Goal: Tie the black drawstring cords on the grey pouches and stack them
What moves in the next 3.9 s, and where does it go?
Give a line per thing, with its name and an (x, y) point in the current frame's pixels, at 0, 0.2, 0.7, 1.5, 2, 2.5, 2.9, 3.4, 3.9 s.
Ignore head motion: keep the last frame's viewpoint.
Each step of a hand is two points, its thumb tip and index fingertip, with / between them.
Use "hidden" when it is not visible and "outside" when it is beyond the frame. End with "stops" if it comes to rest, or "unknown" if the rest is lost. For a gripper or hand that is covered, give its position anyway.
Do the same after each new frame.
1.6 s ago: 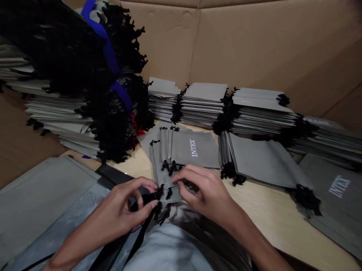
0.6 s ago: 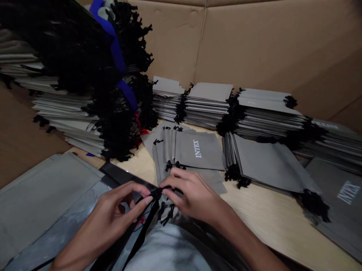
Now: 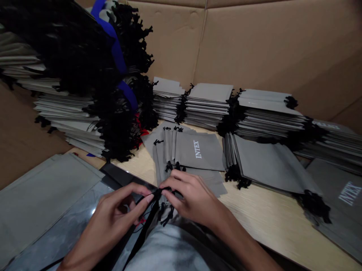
left hand: (152, 200)/(150, 198) (157, 199)/(154, 189) (153, 195)/(156, 192) (151, 197)/(159, 191) (143, 196)/(152, 189) (147, 193)/(152, 186) (145, 191)/(149, 188) (150, 194)/(156, 190) (150, 187)/(149, 197)
right hand: (164, 191)/(160, 191) (164, 191)/(160, 191) (164, 189)/(164, 196) (161, 191)/(163, 192) (158, 189)/(161, 193) (159, 189)/(168, 196) (159, 190)/(164, 197) (159, 192)/(170, 197) (156, 192)/(166, 200)

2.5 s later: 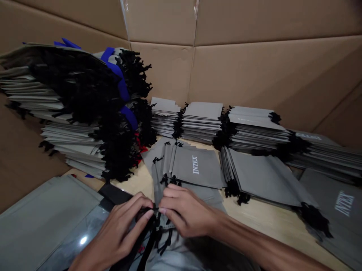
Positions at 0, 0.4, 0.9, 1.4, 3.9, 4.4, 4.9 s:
bunch of grey INTEX drawstring pouches: (191, 169) (191, 169) (191, 169) (191, 169) (183, 165) (182, 162) (185, 170)
left hand: (149, 215)/(154, 207) (148, 213)/(151, 210) (152, 216)/(158, 211) (152, 208)/(151, 219) (161, 159)/(158, 163) (170, 155)/(164, 157) (158, 169)/(154, 165)
right hand: (162, 210)/(171, 218) (161, 211)/(167, 218) (162, 213)/(173, 219) (159, 214)/(169, 222) (205, 170)/(195, 151) (213, 165)/(203, 145) (189, 180)/(178, 166)

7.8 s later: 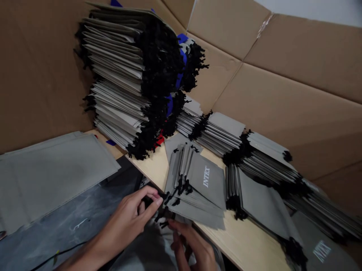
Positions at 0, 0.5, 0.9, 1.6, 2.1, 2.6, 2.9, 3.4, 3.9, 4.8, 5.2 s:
bunch of grey INTEX drawstring pouches: (199, 183) (199, 183) (199, 183) (199, 183) (199, 183) (199, 183) (199, 183) (199, 183) (199, 183) (196, 174) (197, 179)
left hand: (161, 198)/(159, 201) (163, 200)/(164, 200) (161, 187)/(158, 192) (159, 191)/(152, 206) (157, 189)/(142, 206) (161, 195)/(151, 207) (160, 193)/(149, 206) (155, 197)/(154, 190) (157, 193)/(154, 190) unknown
right hand: (180, 238)/(168, 225) (182, 219)/(175, 212) (166, 194)/(156, 192) (161, 195)/(165, 198) (162, 195)/(165, 201) (164, 197)/(165, 204) (166, 198)/(164, 204) (163, 192)/(165, 195) (175, 197)/(169, 188) (205, 195)/(199, 180) (206, 201)/(198, 184)

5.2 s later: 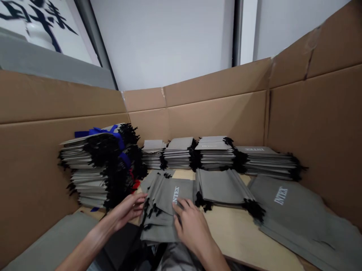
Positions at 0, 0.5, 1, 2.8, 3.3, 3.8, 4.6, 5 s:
bunch of grey INTEX drawstring pouches: (170, 202) (167, 204) (167, 200) (165, 195) (158, 188) (160, 193) (164, 192) (166, 191)

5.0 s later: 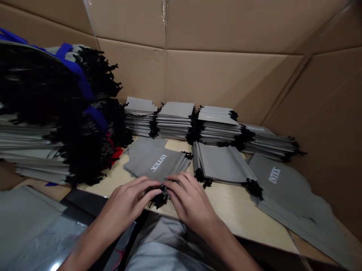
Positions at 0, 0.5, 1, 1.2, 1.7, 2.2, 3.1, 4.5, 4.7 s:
bunch of grey INTEX drawstring pouches: (158, 166) (160, 165) (162, 167) (162, 167) (164, 167) (167, 167) (166, 168) (167, 165) (167, 165)
left hand: (157, 189)/(163, 189) (158, 194)/(166, 192) (159, 197)/(162, 197) (158, 198)/(161, 194) (156, 194)/(160, 192) (160, 195)/(163, 193) (158, 187)/(155, 188) (160, 191)/(161, 189) (161, 191)/(160, 184)
right hand: (169, 190)/(162, 185) (173, 189)/(163, 187) (171, 190)/(162, 191) (173, 191)/(162, 192) (173, 192)/(161, 194) (172, 189)/(165, 191) (164, 194)/(168, 185) (163, 191)/(163, 186) (166, 189)/(167, 184)

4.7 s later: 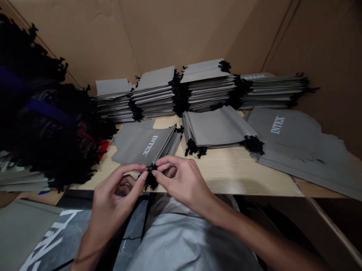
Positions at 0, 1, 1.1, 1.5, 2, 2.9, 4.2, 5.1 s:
bunch of grey INTEX drawstring pouches: (148, 147) (148, 146) (147, 146) (146, 146) (143, 148) (142, 149) (140, 149) (143, 152)
left hand: (145, 175)/(144, 169) (154, 172)/(146, 173) (155, 173)/(144, 177) (156, 173)/(142, 176) (156, 173)/(145, 167) (157, 173)/(146, 169) (159, 166)/(157, 159) (152, 177)/(153, 169)
right hand: (153, 172)/(154, 166) (161, 172)/(154, 168) (161, 171)/(155, 168) (161, 172)/(156, 164) (164, 166)/(155, 163) (166, 169)/(158, 169) (159, 171)/(157, 167) (161, 165)/(154, 165)

